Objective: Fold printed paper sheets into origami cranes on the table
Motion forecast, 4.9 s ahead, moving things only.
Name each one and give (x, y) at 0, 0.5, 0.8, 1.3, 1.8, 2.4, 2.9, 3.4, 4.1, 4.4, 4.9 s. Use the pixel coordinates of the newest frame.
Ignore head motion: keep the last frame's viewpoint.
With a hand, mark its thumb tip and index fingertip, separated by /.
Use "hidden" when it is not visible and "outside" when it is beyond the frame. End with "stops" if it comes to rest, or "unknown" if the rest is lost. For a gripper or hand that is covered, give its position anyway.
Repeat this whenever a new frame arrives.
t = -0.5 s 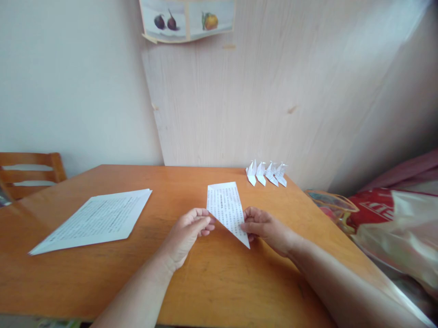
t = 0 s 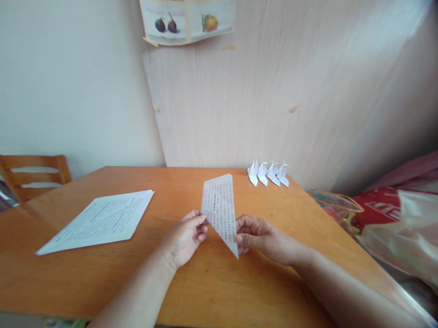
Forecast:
folded printed paper sheet: (220, 209) (219, 224) (227, 246) (228, 250) (225, 254) (221, 255) stops
left hand: (208, 218)/(204, 218) (207, 219)/(207, 220) (217, 228)/(218, 231) (219, 238)/(223, 238) (218, 238)/(224, 235) (216, 240)/(217, 235) (216, 240)/(221, 232) stops
right hand: (238, 239)/(236, 236) (250, 209)/(240, 221) (245, 218)/(245, 223) (245, 231)/(249, 231) (239, 242)/(232, 243) (235, 263)/(237, 269) (236, 264)/(239, 270) (237, 267)/(241, 274) (237, 270)/(237, 273) (237, 271)/(239, 275) (236, 269)/(240, 275)

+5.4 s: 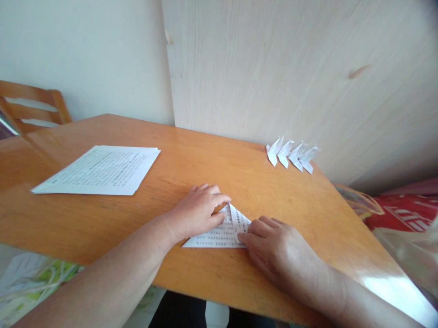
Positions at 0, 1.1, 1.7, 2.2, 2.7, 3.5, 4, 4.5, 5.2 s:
folded printed paper sheet: (228, 229) (229, 229) (229, 229) (229, 230) (229, 229) (236, 225) (235, 223) (235, 225) (231, 223)
left hand: (227, 214)/(232, 204) (226, 213)/(232, 208) (226, 213)/(232, 207) (226, 213)/(232, 207) (226, 213)/(230, 206) (235, 224)/(237, 216) (239, 234)/(234, 214) (237, 232)/(234, 215) (236, 231)/(225, 210)
right hand: (248, 244)/(252, 254) (247, 247)/(252, 256) (252, 258)/(256, 262) (253, 263)/(254, 264) (252, 266)/(254, 267) (251, 266)/(248, 262) (251, 264)/(247, 257) (257, 238)/(250, 237) (246, 228)/(238, 218)

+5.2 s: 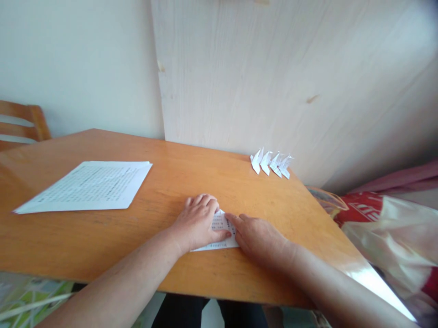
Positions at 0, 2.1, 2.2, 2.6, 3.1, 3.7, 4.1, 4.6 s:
folded printed paper sheet: (224, 228) (232, 233) (232, 233) (232, 231) (225, 229) (225, 230) (231, 231) (233, 231)
left hand: (229, 234)/(217, 216) (228, 234)/(227, 216) (229, 234)/(227, 216) (229, 234)/(227, 216) (229, 234)/(227, 197) (230, 234)/(228, 197) (229, 233)/(228, 198) (228, 232)/(230, 215)

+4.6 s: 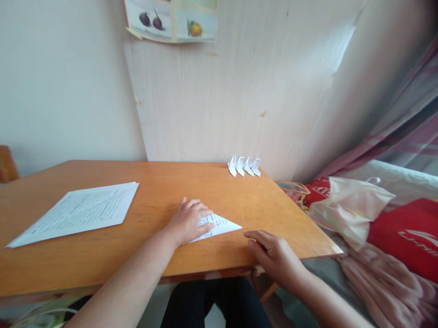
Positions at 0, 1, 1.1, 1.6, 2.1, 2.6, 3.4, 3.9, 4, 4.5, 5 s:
folded printed paper sheet: (217, 225) (212, 293) (213, 294) (209, 299) (208, 324) outside (212, 306) (214, 309) (216, 310) (231, 313) (232, 305)
left hand: (213, 226)/(214, 213) (191, 264)/(195, 250) (187, 264)/(191, 254) (183, 274)/(185, 277) (192, 285)/(202, 290) (196, 295)/(206, 295) (182, 286)/(188, 284) (181, 289)/(181, 290) (182, 291)/(183, 291) (205, 323)/(205, 277) outside/(206, 280)
right hand: (251, 244)/(243, 239) (227, 284)/(224, 301) (228, 286)/(226, 305) (242, 294)/(219, 318) outside outside (229, 316)/(235, 310) (237, 325)/outside outside/(216, 326) (243, 324)/(228, 298) (243, 312)/(230, 300)

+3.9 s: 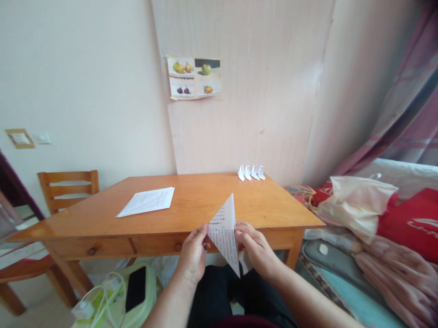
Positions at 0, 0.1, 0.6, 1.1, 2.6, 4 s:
folded printed paper sheet: (225, 233) (226, 233) (233, 232) (234, 229) (231, 228) (232, 232)
left hand: (208, 225)/(208, 231) (209, 225)/(209, 230) (220, 232)/(220, 221) (224, 240)/(221, 222) (218, 236)/(215, 246) (218, 236)/(217, 246)
right hand: (235, 233)/(228, 239) (232, 235)/(226, 236) (237, 229)/(232, 228) (238, 226)/(233, 228) (242, 222)/(234, 218) (254, 215)/(251, 218)

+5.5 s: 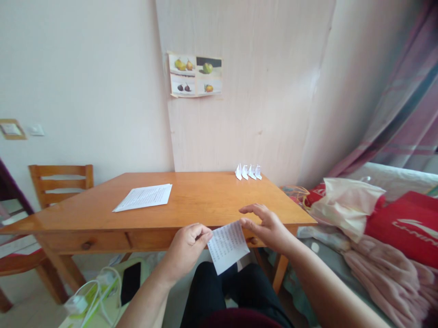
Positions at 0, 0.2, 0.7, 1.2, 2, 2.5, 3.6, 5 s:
folded printed paper sheet: (228, 246) (231, 250) (230, 250) (228, 260) (228, 256) (235, 238) (230, 209) (228, 205)
left hand: (213, 233)/(213, 242) (219, 234)/(219, 239) (217, 232)/(216, 240) (217, 231)/(214, 244) (219, 231)/(221, 238) (218, 235)/(220, 240) (218, 206)/(219, 207) (225, 204)/(223, 202)
right hand: (242, 221)/(239, 214) (233, 231)/(232, 231) (233, 230)/(231, 233) (230, 236)/(228, 244) (230, 233)/(231, 241) (239, 219)/(242, 227) (240, 203)/(237, 199) (235, 188)/(232, 191)

